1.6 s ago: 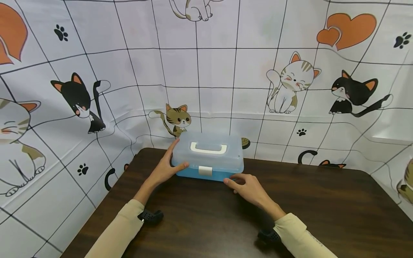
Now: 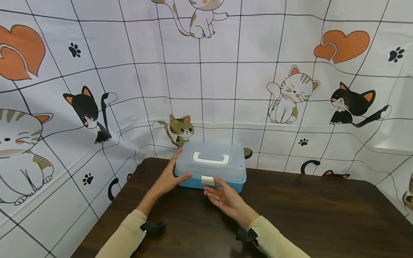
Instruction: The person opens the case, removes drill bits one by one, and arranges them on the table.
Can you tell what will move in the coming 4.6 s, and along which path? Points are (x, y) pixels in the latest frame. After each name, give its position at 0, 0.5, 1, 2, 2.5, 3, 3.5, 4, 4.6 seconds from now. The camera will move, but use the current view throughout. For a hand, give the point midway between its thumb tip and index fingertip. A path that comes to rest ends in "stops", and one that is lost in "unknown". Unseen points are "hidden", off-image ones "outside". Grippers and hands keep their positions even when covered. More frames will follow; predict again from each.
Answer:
right hand: (211, 179) (209, 181) (209, 181) (209, 179) (210, 177) (209, 179) (211, 181) (211, 186) (210, 191)

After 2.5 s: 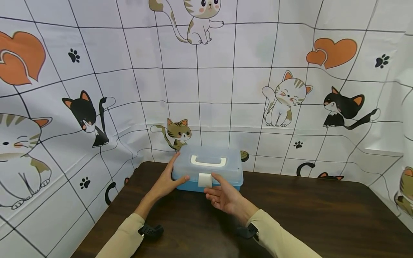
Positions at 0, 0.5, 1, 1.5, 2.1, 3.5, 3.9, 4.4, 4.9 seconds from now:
blue plastic case with clear lid: (208, 169) (207, 169) (208, 169) (208, 169) (208, 170) (208, 171) (208, 171) (210, 172) (212, 177)
right hand: (207, 180) (206, 181) (208, 184) (208, 189) (208, 193) (240, 173) (232, 175) (235, 174) (240, 173)

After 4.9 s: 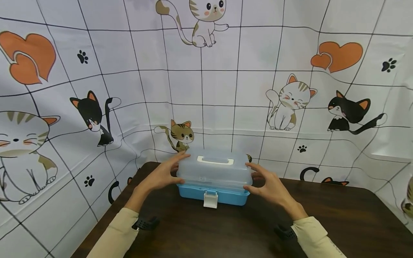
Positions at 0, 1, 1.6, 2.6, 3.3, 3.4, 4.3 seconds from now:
blue plastic case with clear lid: (214, 178) (217, 186) (222, 197) (230, 215) (233, 221) (235, 221) (239, 220)
left hand: (185, 168) (183, 168) (184, 161) (191, 157) (195, 171) (197, 173) (200, 180)
right hand: (243, 176) (252, 172) (261, 170) (265, 165) (263, 177) (263, 179) (266, 187)

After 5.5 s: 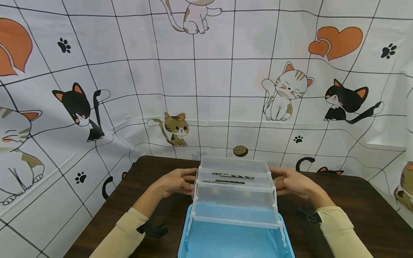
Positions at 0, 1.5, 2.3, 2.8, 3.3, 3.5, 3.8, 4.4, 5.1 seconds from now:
blue plastic case with clear lid: (235, 213) (235, 212) (239, 210) (241, 209) stops
short black drill bit: (230, 181) (230, 181) (233, 179) (234, 177) (234, 175) (235, 174) (235, 173) (237, 172) (256, 163)
right hand: (266, 175) (235, 181) (240, 180) (240, 177) (242, 177) (243, 176) (244, 175) (246, 172) (266, 162)

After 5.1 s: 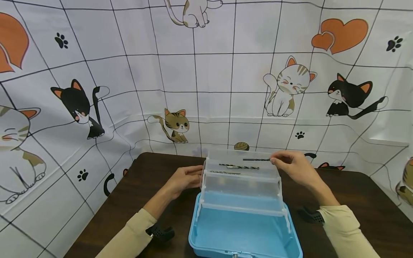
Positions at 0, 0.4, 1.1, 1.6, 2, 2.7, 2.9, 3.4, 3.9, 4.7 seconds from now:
short black drill bit: (257, 160) (292, 161) (310, 182) (312, 185) stops
thin silver drill bit: (226, 173) (226, 173) (226, 173) (226, 173) (226, 173) (226, 173) (226, 173) (225, 178) (225, 174) (237, 164)
right hand: (268, 159) (302, 164) (318, 182) (320, 186) (318, 177) (252, 169) (241, 170) (235, 173) (235, 170) (249, 160)

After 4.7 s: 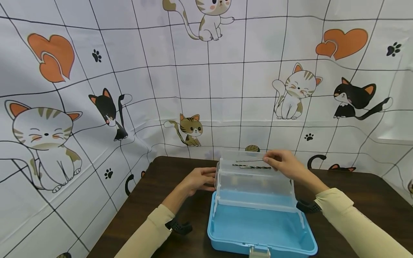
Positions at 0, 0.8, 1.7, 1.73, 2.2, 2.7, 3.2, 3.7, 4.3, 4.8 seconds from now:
thin silver drill bit: (250, 161) (302, 162) (325, 188) (325, 188) (327, 188) (327, 189) (328, 190) hidden hidden hidden
right hand: (261, 159) (314, 166) (335, 189) (336, 189) (336, 190) (334, 185) (298, 162) (255, 163) (255, 172) (258, 173)

